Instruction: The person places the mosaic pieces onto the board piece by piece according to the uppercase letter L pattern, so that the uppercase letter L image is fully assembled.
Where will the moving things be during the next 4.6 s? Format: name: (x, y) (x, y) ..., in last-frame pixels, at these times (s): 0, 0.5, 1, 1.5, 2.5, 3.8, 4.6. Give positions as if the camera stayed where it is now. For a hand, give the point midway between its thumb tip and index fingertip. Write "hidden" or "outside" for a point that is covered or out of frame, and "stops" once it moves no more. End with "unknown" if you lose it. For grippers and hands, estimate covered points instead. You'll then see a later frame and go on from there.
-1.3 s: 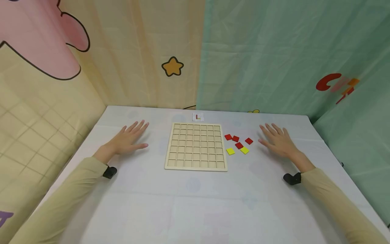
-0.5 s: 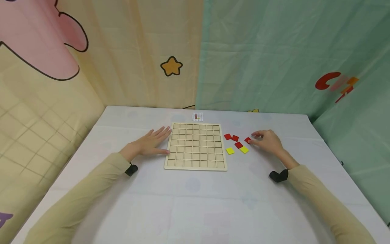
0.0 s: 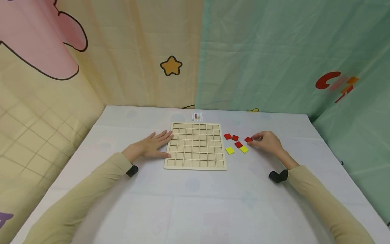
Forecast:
red square tile: (248, 140) (247, 138) (234, 132) (215, 129) (190, 130) stops
right hand: (250, 141) (249, 139) (236, 134) (216, 130) (190, 131) (215, 127) (227, 137)

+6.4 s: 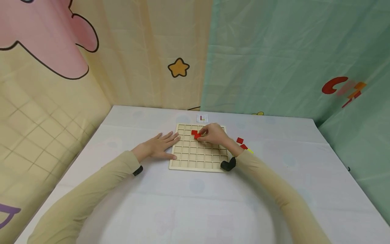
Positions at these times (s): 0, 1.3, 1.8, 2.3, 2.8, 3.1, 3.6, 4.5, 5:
red square tile: (239, 140) (239, 140) (239, 140) (239, 140) (240, 141) (240, 140) (240, 140) (220, 136) (202, 139)
right hand: (196, 137) (196, 137) (216, 132) (235, 135) (241, 142) (240, 142) (241, 142) (220, 138) (201, 139)

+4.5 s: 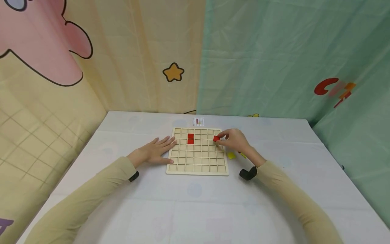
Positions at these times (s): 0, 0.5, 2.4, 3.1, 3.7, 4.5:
red square tile: (216, 138) (199, 142) (190, 148) stops
red square tile: (240, 150) (240, 150) (240, 150) (240, 149) (237, 148) (213, 144)
right hand: (216, 140) (198, 143) (226, 138) (240, 151) (239, 150) (213, 146)

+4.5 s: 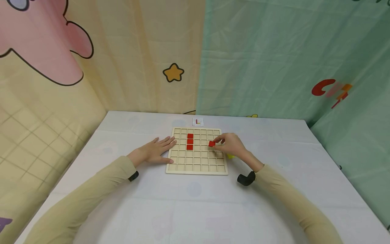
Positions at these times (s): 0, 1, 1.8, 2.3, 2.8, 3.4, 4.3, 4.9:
red square tile: (212, 144) (189, 153) stops
yellow square tile: (230, 157) (230, 157) (230, 157) (230, 157) (230, 155) (230, 153) (207, 151) (198, 153)
right hand: (212, 146) (190, 153) (207, 149) (229, 154) (230, 157) (229, 155) (206, 152) (196, 154)

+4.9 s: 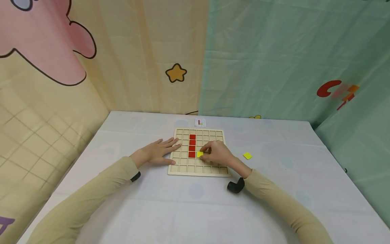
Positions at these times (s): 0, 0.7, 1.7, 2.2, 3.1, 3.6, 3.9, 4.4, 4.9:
yellow square tile: (247, 156) (247, 156) (247, 156) (247, 155) (248, 155) (239, 149) (229, 148) (214, 151) hidden
right hand: (199, 156) (201, 154) (242, 150) (249, 156) (248, 157) (240, 151) (230, 150) (213, 153) unknown

